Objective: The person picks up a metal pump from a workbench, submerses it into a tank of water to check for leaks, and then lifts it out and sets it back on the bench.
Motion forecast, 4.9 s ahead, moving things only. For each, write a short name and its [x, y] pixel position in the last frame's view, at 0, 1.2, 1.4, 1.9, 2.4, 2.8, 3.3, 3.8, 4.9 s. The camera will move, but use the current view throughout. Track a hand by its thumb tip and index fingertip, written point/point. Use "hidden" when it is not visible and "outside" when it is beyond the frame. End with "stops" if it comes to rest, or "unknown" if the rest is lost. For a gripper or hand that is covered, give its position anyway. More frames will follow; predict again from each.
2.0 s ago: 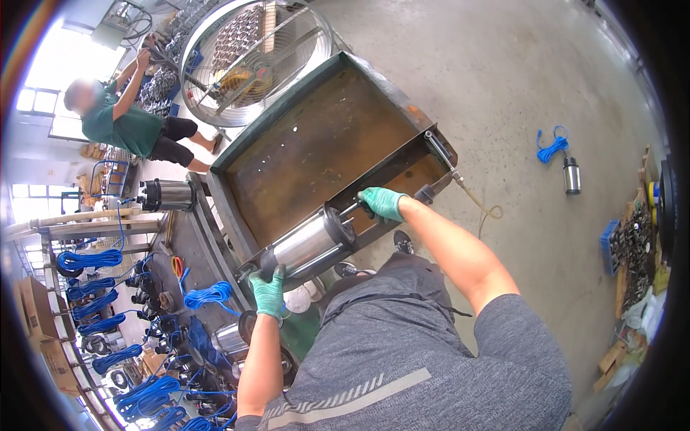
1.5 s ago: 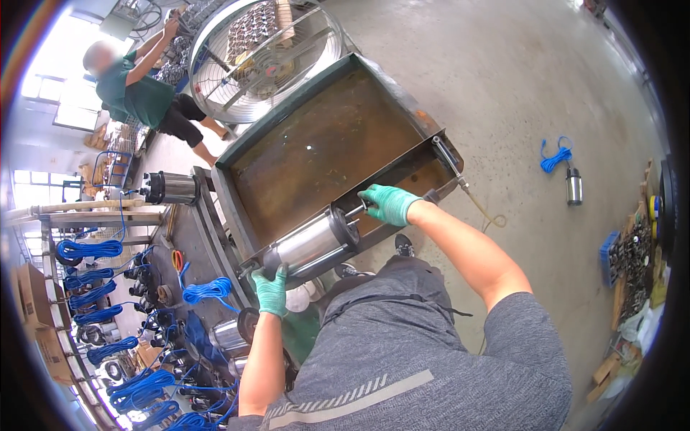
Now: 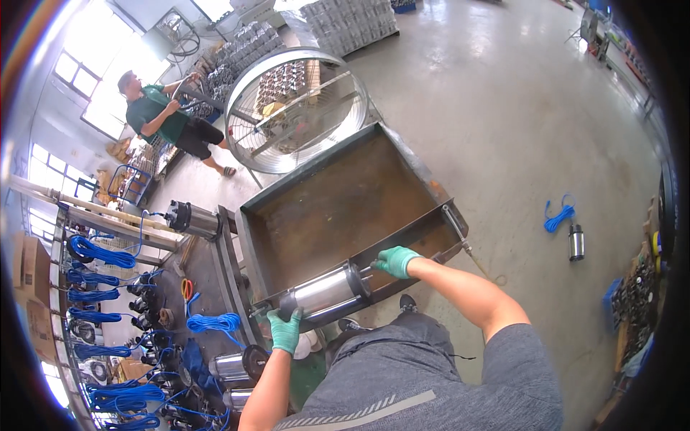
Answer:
metal air nozzle on yellowish hose: [457, 228] [457, 228] [457, 228] [457, 228] [457, 228] [457, 228] [457, 228] [457, 228] [429, 253]
left hand: [302, 309]/[282, 308] [307, 308]/[286, 305] [305, 306]/[286, 302] [300, 305]/[289, 303] [298, 301]/[284, 300] [385, 268]/[365, 252] [395, 263]/[379, 244] [394, 257]/[380, 237] [298, 315]/[281, 313]
right hand: [373, 265]/[383, 261] [382, 260]/[380, 257] [393, 273]/[390, 271] [377, 266]/[373, 261] [377, 265]/[374, 259] [362, 257]/[363, 253] [363, 251]/[365, 247] [453, 243]/[463, 237] [411, 242]/[413, 237]

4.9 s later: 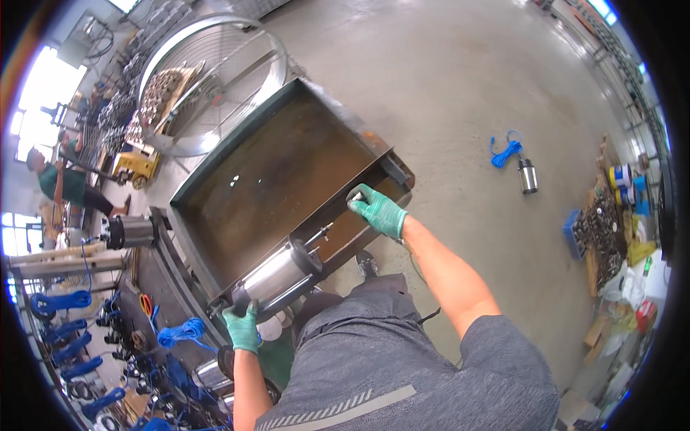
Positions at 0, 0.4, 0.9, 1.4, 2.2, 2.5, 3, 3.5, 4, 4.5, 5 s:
steel pump with black cap and blue cable: [275, 276] [278, 279] [280, 279] [281, 278] [289, 272] [279, 278] [287, 273] stops
metal air nozzle on yellowish hose: [374, 213] [350, 232] [349, 236] [360, 225] [386, 198] [397, 186] stops
small metal socket wrench: hidden hidden hidden hidden [219, 308] [219, 308] [231, 305] [242, 304] [240, 306] stops
left hand: [255, 303]/[238, 305] [257, 305]/[240, 307] [261, 304]/[242, 306] [259, 302]/[242, 305] [273, 294]/[250, 296] [220, 309]/[211, 305] [231, 302]/[229, 300] [241, 302]/[245, 298] [232, 297]/[246, 296] [251, 309]/[246, 292] [247, 309]/[252, 297]
right hand: [352, 202]/[353, 196] [336, 214]/[333, 220] [334, 210]/[332, 220] [344, 211]/[343, 208] [370, 159]/[377, 148] [287, 244]/[288, 235] [297, 236]/[300, 233] stops

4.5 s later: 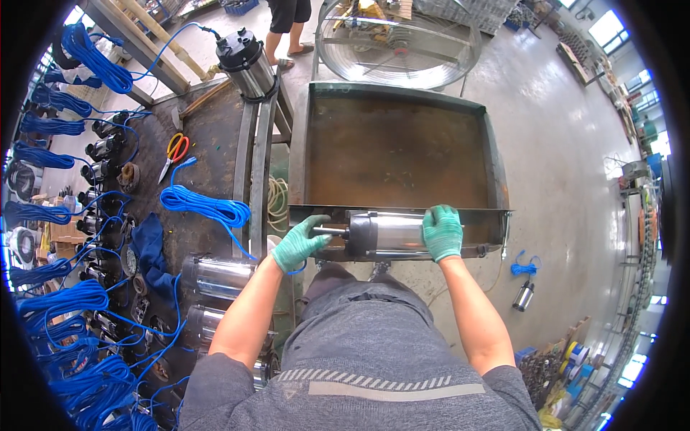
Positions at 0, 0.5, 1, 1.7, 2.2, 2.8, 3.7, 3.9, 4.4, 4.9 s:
left hand: [331, 241]/[331, 221] [334, 239]/[340, 231] [328, 240]/[325, 232] [326, 239]/[323, 226] [321, 239]/[324, 217] [322, 243]/[327, 232] [326, 243]/[328, 223] [330, 243]/[330, 224] [324, 228]/[333, 219] [324, 237]/[326, 220]

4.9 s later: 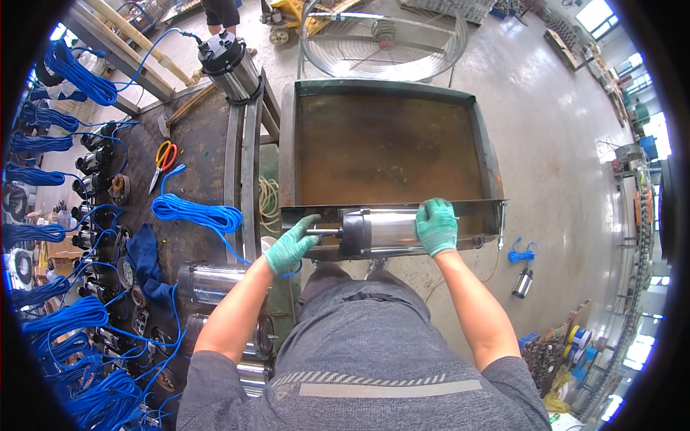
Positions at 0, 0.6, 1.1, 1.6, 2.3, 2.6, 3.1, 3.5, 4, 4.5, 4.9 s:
left hand: [318, 238]/[320, 220] [320, 239]/[321, 226] [319, 236]/[321, 223] [322, 244]/[321, 234] [321, 230]/[329, 221] [324, 241]/[323, 230] [323, 238]/[323, 216] [329, 225]/[325, 239] [326, 223]/[330, 221] [333, 251]/[324, 246] [326, 238]/[324, 229]

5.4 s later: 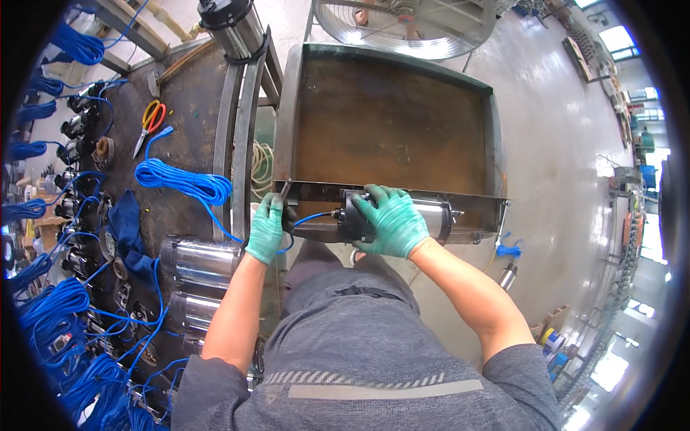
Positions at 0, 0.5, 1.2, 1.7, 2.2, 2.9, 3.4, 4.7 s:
steel pump with black cap and blue cable: [397, 218] [394, 212] [422, 230] [446, 225] [447, 226] [479, 253] [452, 231] [449, 227]
small metal socket wrench: [284, 193] [311, 189] [403, 202] [466, 189] [477, 201] [499, 248] [476, 256] [477, 242]
left hand: [284, 196]/[292, 202] [307, 189]/[313, 192] [405, 204]/[386, 220] [467, 189]/[447, 194] [478, 219]/[464, 200] [481, 264]/[485, 223] [439, 258]/[464, 230] [455, 258]/[460, 248]
right hand: [361, 240]/[359, 194] [356, 239]/[351, 197] [390, 268]/[420, 248] [409, 249]/[459, 220] [442, 260]/[482, 232] [506, 276]/[508, 259] [482, 271]/[482, 256] [469, 260]/[485, 261]

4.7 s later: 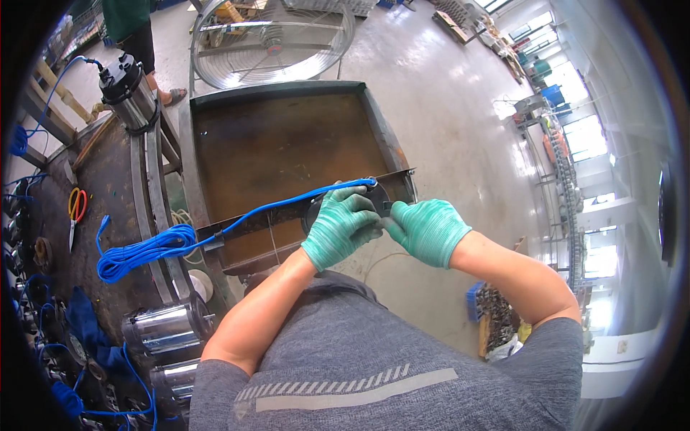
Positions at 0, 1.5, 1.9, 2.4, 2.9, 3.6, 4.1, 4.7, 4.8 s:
steel pump with black cap and blue cable: [359, 209] [358, 206] [358, 206] [357, 205] [345, 204] [348, 206] stops
left hand: [378, 233]/[377, 221] [371, 233]/[372, 217] [367, 234]/[367, 218] [365, 235]/[366, 217] [346, 240]/[354, 222] [351, 238]/[358, 218] stops
right hand: [388, 226]/[404, 222] [382, 235]/[373, 216] [369, 216]/[390, 219] [386, 223]/[381, 220] [350, 230]/[368, 237] [364, 229]/[378, 225] [366, 218]/[363, 208] [389, 234]/[383, 223] [382, 243]/[380, 227]

